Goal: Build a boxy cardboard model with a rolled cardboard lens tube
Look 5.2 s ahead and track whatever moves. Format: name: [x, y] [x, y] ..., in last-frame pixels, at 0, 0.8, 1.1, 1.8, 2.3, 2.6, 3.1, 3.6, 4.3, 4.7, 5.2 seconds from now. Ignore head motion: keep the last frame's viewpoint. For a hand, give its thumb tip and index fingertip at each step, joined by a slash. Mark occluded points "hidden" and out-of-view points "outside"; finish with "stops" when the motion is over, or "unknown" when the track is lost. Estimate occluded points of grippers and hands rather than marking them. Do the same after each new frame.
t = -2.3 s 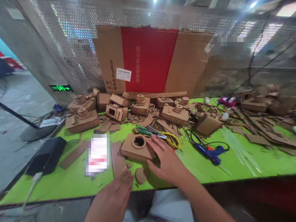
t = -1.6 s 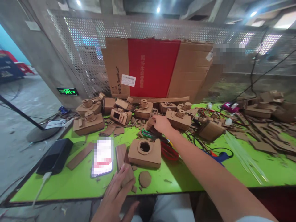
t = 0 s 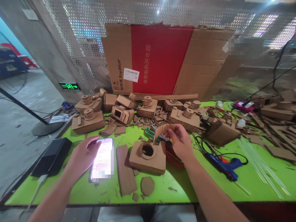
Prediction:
cardboard strip rolled into a lens tube: [161, 129] [160, 130] [160, 132] [147, 153] [153, 150] [149, 147] [146, 143] [147, 146] [151, 150] [148, 144] [148, 144]
right hand: [167, 129]/[169, 129] [167, 129]/[169, 129] [166, 130]/[168, 130] [157, 161]/[153, 148] [156, 156]/[150, 142] [156, 155]/[149, 138] [158, 150]/[150, 134] [156, 157]/[149, 143] [163, 163]/[154, 151] [156, 149]/[149, 141] [154, 152]/[149, 145]

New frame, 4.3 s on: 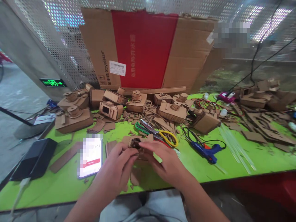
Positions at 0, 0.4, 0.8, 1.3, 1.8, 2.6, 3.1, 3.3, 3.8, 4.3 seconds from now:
cardboard strip rolled into a lens tube: [136, 145] [135, 139] [135, 139] [134, 142] stops
left hand: [132, 156]/[139, 154] [132, 146]/[137, 144] [133, 146]/[136, 142] [102, 141]/[89, 137] [104, 137]/[90, 142] unknown
right hand: [147, 156]/[137, 146] [142, 143]/[135, 137] [141, 146]/[135, 140] [139, 147]/[135, 146] [139, 148]/[135, 146] [139, 149]/[135, 147] [140, 149]/[135, 142] [141, 149]/[136, 140] [144, 146]/[137, 141] [142, 146]/[137, 138]

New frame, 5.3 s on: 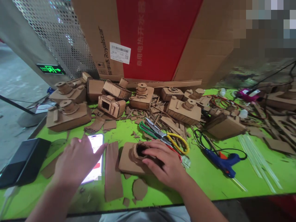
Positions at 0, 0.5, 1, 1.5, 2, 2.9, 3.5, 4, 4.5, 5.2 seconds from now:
left hand: [103, 140]/[87, 141] [103, 140]/[87, 144] [100, 143]/[83, 139] [102, 142]/[85, 139] [103, 141]/[88, 144] [133, 160]/[139, 156] [134, 158]/[138, 158] [136, 160]/[138, 150] [136, 159]/[138, 148] [136, 160]/[145, 159]
right hand: [145, 160]/[142, 153] [145, 160]/[142, 154] [145, 160]/[143, 153] [145, 160]/[143, 153] [145, 160]/[143, 153] [150, 157]/[144, 149] [149, 161]/[143, 156] [147, 162]/[144, 157] [146, 162]/[145, 146] [153, 158]/[145, 158]

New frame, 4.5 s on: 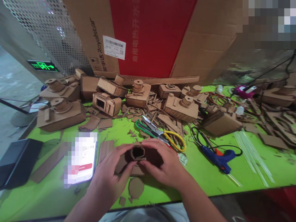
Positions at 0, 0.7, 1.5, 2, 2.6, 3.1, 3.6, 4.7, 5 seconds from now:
cardboard strip rolled into a lens tube: [138, 153] [137, 153] [137, 154] [138, 155] [138, 155] [137, 155] [138, 153] [138, 163] [140, 164]
left hand: [131, 159]/[133, 148] [131, 160]/[141, 159] [135, 161]/[141, 157] [135, 160]/[142, 160] [137, 161]/[138, 150] [138, 161]/[137, 151] [136, 160]/[141, 158] [133, 170]/[128, 179] [135, 172]/[131, 175]
right hand: [141, 162]/[140, 146] [148, 158]/[140, 159] [152, 153]/[141, 148] [152, 153]/[141, 149] [146, 159]/[140, 148] [145, 157]/[140, 148] [150, 153]/[142, 147] [141, 183]/[144, 167] [146, 180]/[147, 175]

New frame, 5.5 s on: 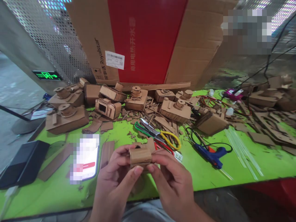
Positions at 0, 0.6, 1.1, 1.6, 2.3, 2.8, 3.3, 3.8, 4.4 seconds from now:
cardboard strip rolled into a lens tube: [141, 157] [133, 156] [135, 158] [142, 160] [141, 162] [142, 164] [142, 165] [142, 176] [142, 167]
left hand: [138, 164]/[135, 167] [132, 159]/[127, 168] [133, 163]/[128, 172] [137, 171]/[131, 163] [134, 172]/[141, 170] [137, 175]/[143, 170] [131, 178]/[138, 170] [130, 190]/[139, 163] [136, 174]/[127, 161]
right hand: [149, 165]/[144, 164] [137, 172]/[142, 167] [143, 171]/[145, 175] [147, 169]/[153, 177] [147, 169]/[152, 176] [146, 173]/[152, 176] [148, 172]/[153, 177] [151, 178]/[154, 177] [152, 171]/[158, 172]

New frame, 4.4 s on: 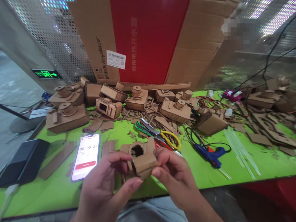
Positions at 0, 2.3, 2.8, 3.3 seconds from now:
blue hot glue gun: [210, 155] [208, 177] [204, 181] [208, 189]
left hand: [137, 171]/[130, 159] [139, 173]/[142, 176] [140, 174]/[144, 169] [139, 174]/[142, 168]
right hand: [154, 168]/[159, 170] [203, 194]/[184, 168] [199, 198]/[182, 182] [195, 198]/[195, 195]

